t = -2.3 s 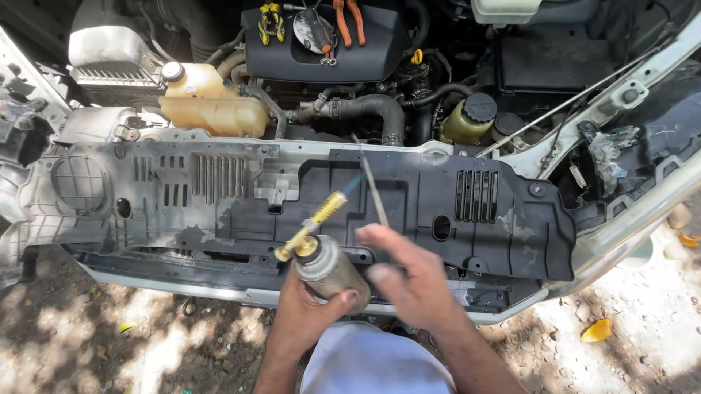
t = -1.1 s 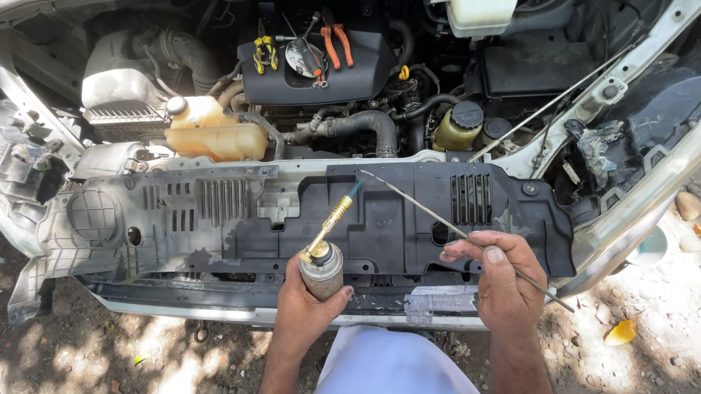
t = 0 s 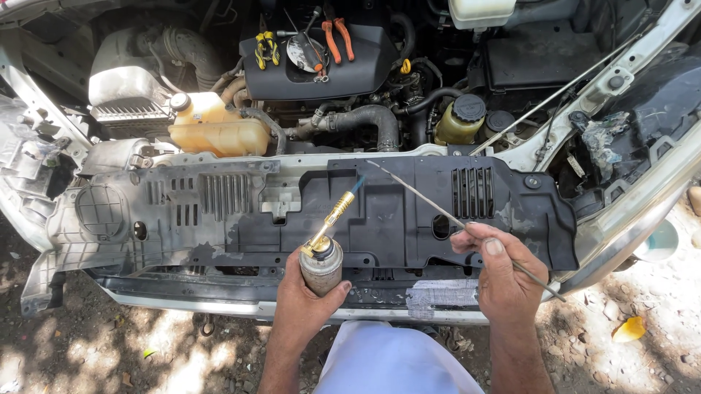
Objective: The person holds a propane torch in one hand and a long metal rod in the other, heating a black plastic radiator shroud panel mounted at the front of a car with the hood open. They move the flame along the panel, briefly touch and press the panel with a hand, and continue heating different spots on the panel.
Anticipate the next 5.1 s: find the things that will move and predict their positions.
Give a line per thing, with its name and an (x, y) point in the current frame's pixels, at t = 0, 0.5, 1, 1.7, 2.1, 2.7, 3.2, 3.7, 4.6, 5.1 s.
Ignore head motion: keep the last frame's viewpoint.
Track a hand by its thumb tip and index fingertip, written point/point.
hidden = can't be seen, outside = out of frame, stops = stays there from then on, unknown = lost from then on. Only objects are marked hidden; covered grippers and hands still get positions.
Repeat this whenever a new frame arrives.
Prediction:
long thin metal rod: (464, 227) (466, 238) (462, 238) (456, 240) (456, 240) (457, 237) (457, 235) (459, 235) (457, 237) (462, 233)
right hand: (493, 242)/(475, 226) (490, 253)/(481, 236) (482, 256)/(475, 242) (479, 258)/(473, 246) (475, 259)/(470, 246) (476, 259)/(472, 246) (474, 258)/(470, 245) (475, 258)/(471, 245) (474, 260)/(469, 246) (480, 256)/(476, 242)

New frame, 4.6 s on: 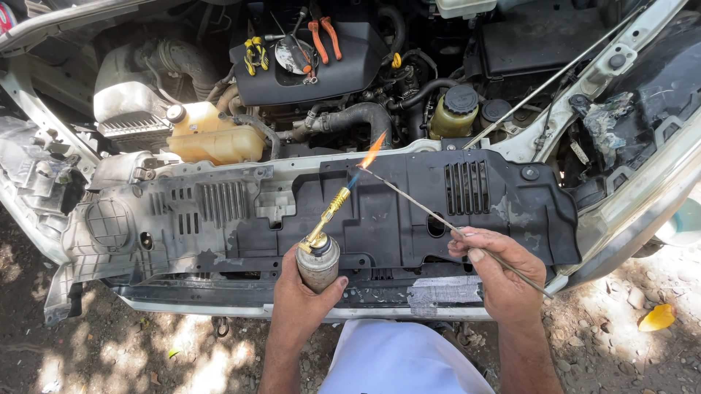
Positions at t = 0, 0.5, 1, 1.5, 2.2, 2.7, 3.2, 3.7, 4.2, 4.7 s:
long thin metal rod: (456, 230) (461, 225) (460, 225) (458, 225) (453, 224) (436, 215) (423, 211) stops
right hand: (475, 253)/(469, 239) (480, 248)/(476, 234) (481, 247)/(475, 233) (479, 247)/(472, 232) (473, 245)/(466, 231) (446, 224)/(434, 214) (433, 219)/(423, 212) stops

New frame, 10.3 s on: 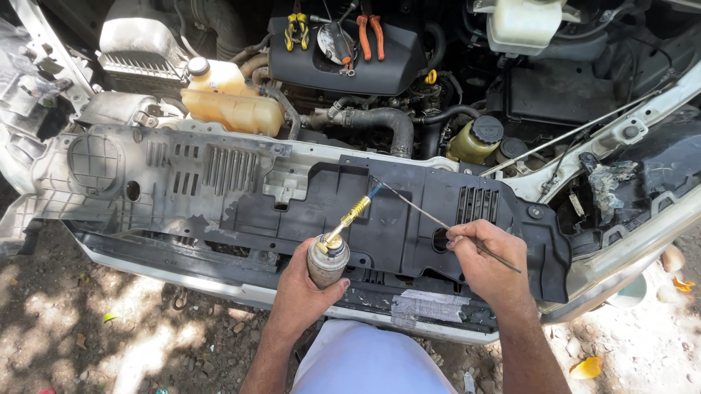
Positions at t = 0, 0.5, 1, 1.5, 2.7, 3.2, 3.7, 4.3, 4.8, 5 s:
gas torch with brass nozzle: (329, 254) (329, 252) (324, 251) (308, 257) (277, 300) (282, 319) (350, 295) (363, 280) (355, 274) (355, 281)
long thin metal rod: (448, 227) (476, 237) (483, 238) (474, 234) (411, 192) (422, 278) (472, 239) (495, 223) (453, 203) (435, 185)
left hand: (347, 282)/(325, 239) (347, 282)/(326, 239) (345, 282)/(319, 237) (333, 287)/(305, 242) (300, 336)/(270, 284) (305, 345)/(269, 300) (385, 317)/(342, 282) (396, 300)/(350, 265) (383, 297)/(336, 263) (386, 307)/(340, 270)
right hand: (460, 236)/(452, 232) (488, 248)/(478, 239) (496, 254)/(489, 243) (489, 253)/(482, 240) (467, 225)/(450, 214) (444, 296)/(434, 285) (496, 249)/(487, 243) (509, 233)/(496, 225) (493, 212)/(483, 207) (482, 204)/(467, 200)

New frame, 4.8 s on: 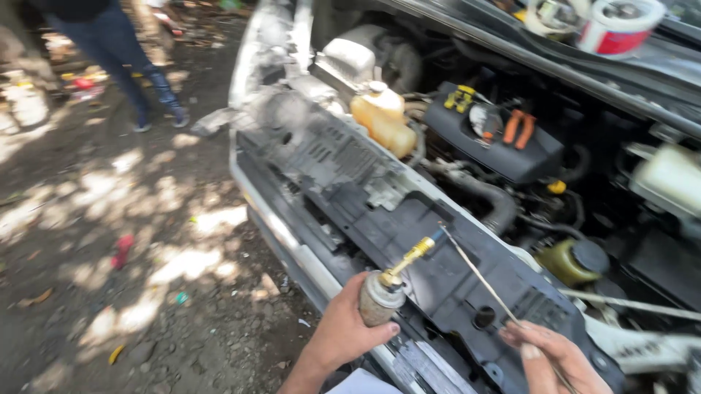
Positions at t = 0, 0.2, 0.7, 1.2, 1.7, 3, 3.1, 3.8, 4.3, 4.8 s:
gas torch with brass nozzle: (383, 293) (380, 297) (375, 296) (381, 300) (372, 300) (379, 302) stops
long thin metal rod: (504, 306) (497, 288) (518, 325) (496, 294) (517, 332) (507, 290) (508, 288) (520, 286) (533, 285) (536, 280)
left hand: (393, 326)/(375, 276) (389, 334)/(374, 282) (390, 330)/(373, 284) (392, 337)/(379, 283) (390, 337)/(376, 288) (395, 333)/(378, 286) (398, 335)/(382, 287) (398, 339)/(377, 291) stops
right hand: (538, 340)/(531, 329) (533, 335)/(521, 322) (531, 345)/(523, 330) (532, 331)/(524, 318) (533, 354)/(523, 339) (519, 302)/(509, 296) (519, 299)/(510, 294) (533, 296)/(521, 291) (544, 290)/(536, 283) (545, 284)/(537, 277)

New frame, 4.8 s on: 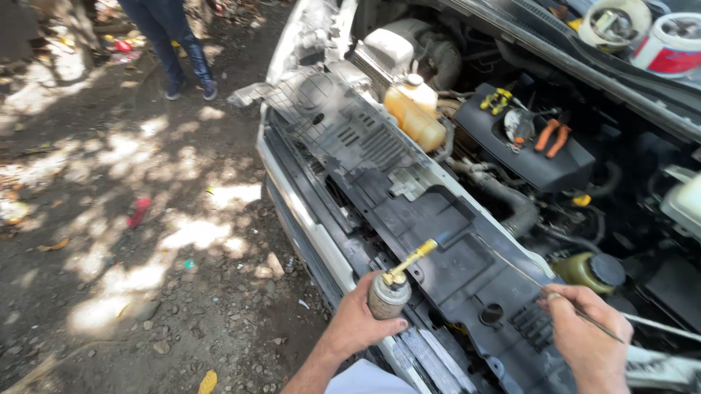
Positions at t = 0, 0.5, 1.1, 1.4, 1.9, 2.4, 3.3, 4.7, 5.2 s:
gas torch with brass nozzle: (390, 290) (378, 291) (376, 294) (376, 294) (381, 296) (383, 295) (390, 295) stops
right hand: (556, 294)/(549, 286) (550, 298)/(540, 292) (549, 299)/(540, 293) (551, 300)/(541, 295) (550, 299)/(541, 294) (553, 300)/(543, 294) (559, 301)/(548, 295) (556, 307)/(547, 300) (556, 311)/(546, 305)

